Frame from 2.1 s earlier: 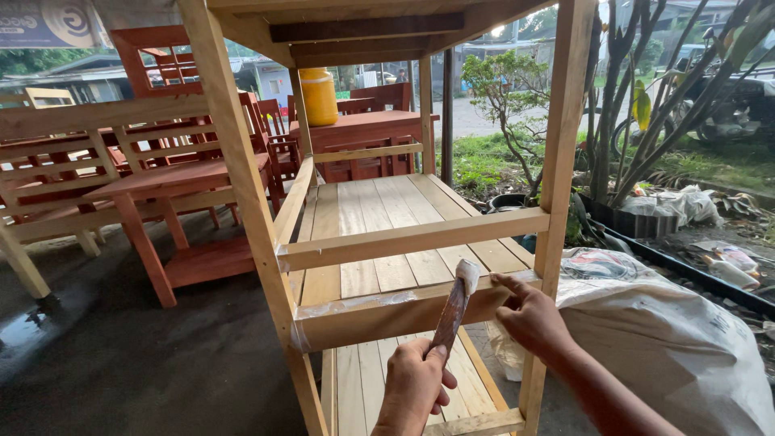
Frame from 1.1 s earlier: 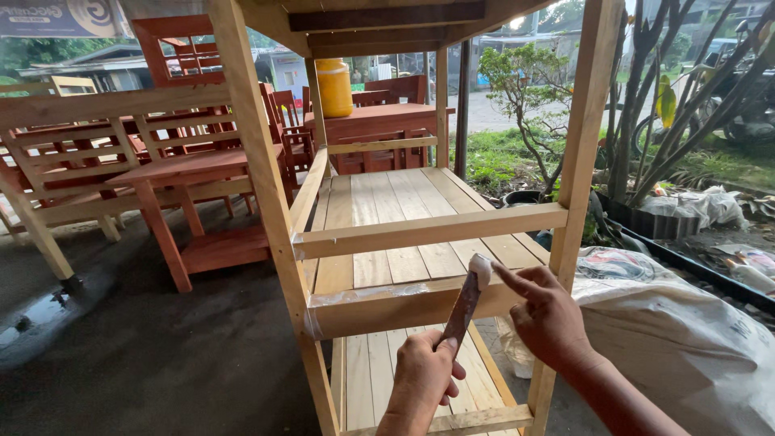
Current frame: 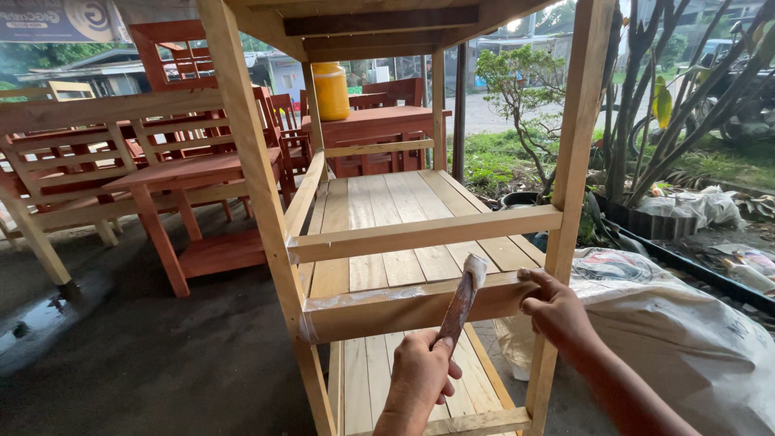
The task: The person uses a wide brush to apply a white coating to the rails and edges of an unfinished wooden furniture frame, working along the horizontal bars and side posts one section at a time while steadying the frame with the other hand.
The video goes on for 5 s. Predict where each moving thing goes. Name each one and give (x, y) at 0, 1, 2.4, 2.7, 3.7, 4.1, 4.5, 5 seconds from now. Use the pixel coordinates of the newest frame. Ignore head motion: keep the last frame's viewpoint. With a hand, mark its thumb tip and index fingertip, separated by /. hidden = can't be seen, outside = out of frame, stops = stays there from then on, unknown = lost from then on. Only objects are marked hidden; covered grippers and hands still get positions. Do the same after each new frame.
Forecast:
flat putty knife with white filler on its tip: (460, 306) (453, 305) (456, 306) (456, 304) (433, 300) (424, 299) stops
left hand: (446, 338)/(456, 352) (442, 336)/(451, 347) (441, 338)/(451, 354) (442, 336)/(452, 352) (424, 328)/(433, 346) (415, 327)/(424, 344) stops
right hand: (522, 303)/(520, 272) (494, 311)/(485, 277) (564, 306)/(557, 273) (565, 304)/(570, 268) (480, 315)/(475, 276) (471, 314)/(458, 276) (468, 317)/(455, 276) (462, 317)/(443, 282)

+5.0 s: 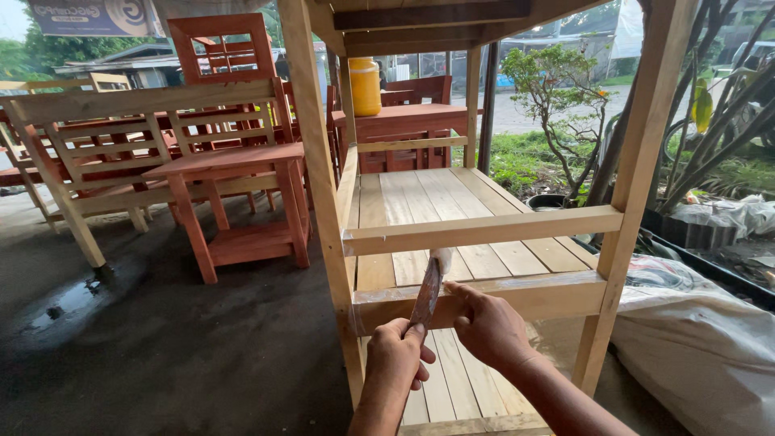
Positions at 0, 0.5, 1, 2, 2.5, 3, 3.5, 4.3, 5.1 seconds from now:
right hand: (468, 317)/(450, 281) (463, 317)/(450, 292) (504, 314)/(486, 276) (497, 310)/(484, 281) (483, 307)/(463, 270) (493, 309)/(482, 281) (502, 311)/(499, 275) (497, 304)/(483, 285) (469, 312)/(452, 287)

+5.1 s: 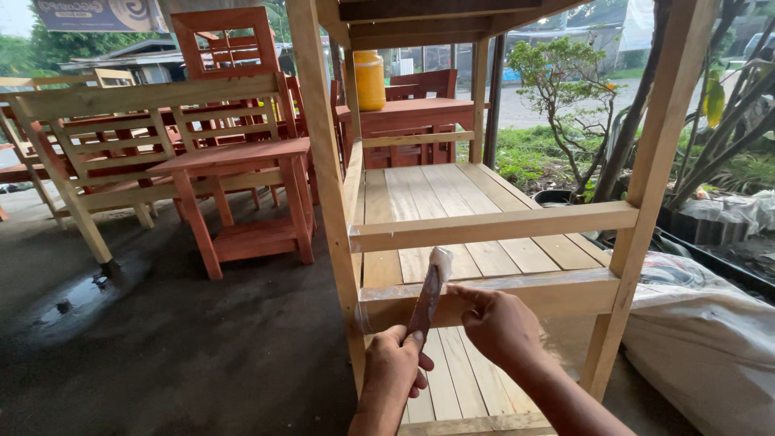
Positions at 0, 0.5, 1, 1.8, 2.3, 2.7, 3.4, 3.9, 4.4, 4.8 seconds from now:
flat putty knife with white filler on its tip: (427, 299) (426, 300) (429, 299) (473, 298) (486, 302) stops
left hand: (418, 332)/(426, 347) (416, 331)/(426, 346) (419, 332)/(429, 348) (458, 330)/(468, 345) (469, 333)/(482, 340) (473, 337)/(480, 355) stops
right hand: (472, 310)/(454, 285) (462, 318)/(445, 282) (493, 315)/(481, 281) (523, 313)/(503, 282) (565, 314)/(553, 287) (558, 329)/(559, 292) (557, 342)/(558, 289) (557, 342)/(552, 293) (553, 340)/(554, 293) (556, 341)/(559, 286)

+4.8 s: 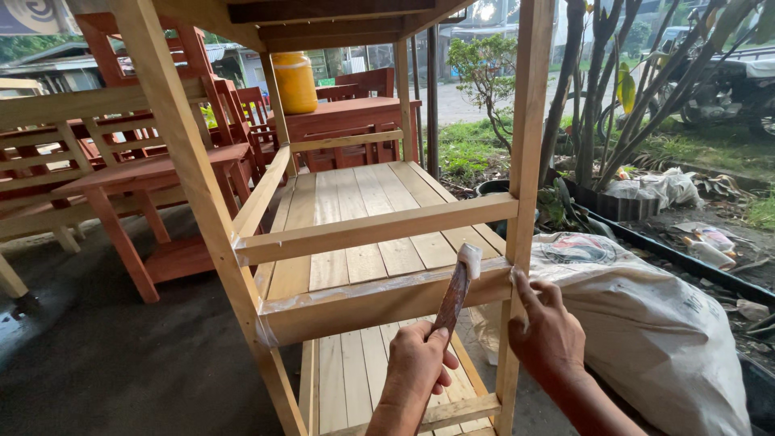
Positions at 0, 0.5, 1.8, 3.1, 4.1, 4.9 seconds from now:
right hand: (523, 324)/(521, 271) (527, 325)/(515, 282) (524, 333)/(517, 286) (526, 332)/(521, 288) (538, 329)/(518, 294) (535, 330)/(515, 283)

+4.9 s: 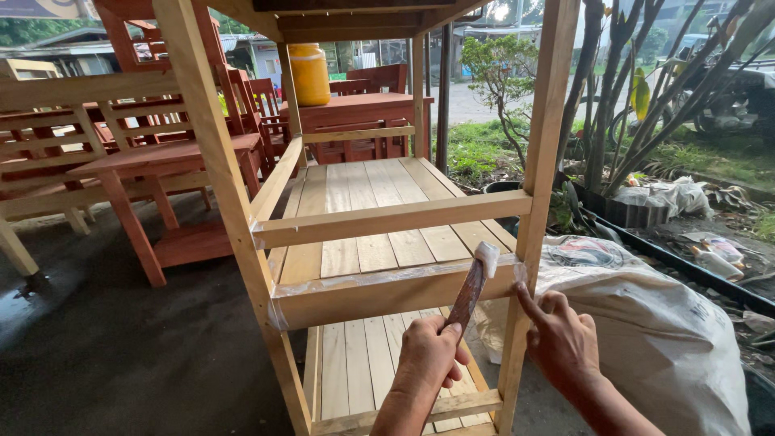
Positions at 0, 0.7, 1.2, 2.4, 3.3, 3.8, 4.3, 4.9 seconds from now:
right hand: (539, 332)/(520, 285) (542, 334)/(525, 295) (532, 332)/(519, 284) (537, 330)/(528, 285) (522, 318)/(504, 275) (530, 334)/(516, 294) (510, 342)/(521, 287) (498, 350)/(500, 295)

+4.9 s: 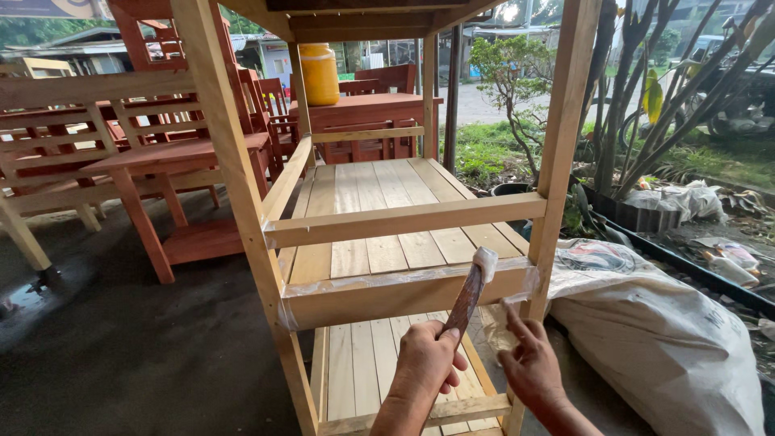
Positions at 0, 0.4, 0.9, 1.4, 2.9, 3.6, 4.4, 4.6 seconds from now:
flat putty knife with white filler on its tip: (467, 298) (467, 298) (473, 297) (476, 295) (483, 294) (483, 295) (483, 280) (486, 274)
left hand: (454, 329)/(461, 346) (452, 329)/(459, 345) (460, 328)/(466, 345) (462, 325)/(468, 342) (465, 323)/(471, 338) (466, 324)/(474, 340) (469, 310)/(476, 328) (471, 303)/(477, 320)
right hand: (504, 354)/(507, 298) (512, 353)/(517, 298) (522, 348)/(527, 299) (530, 314)/(531, 271) (558, 235)/(535, 201) (554, 224)/(522, 205) (537, 229)/(520, 203) (538, 226)/(520, 202)

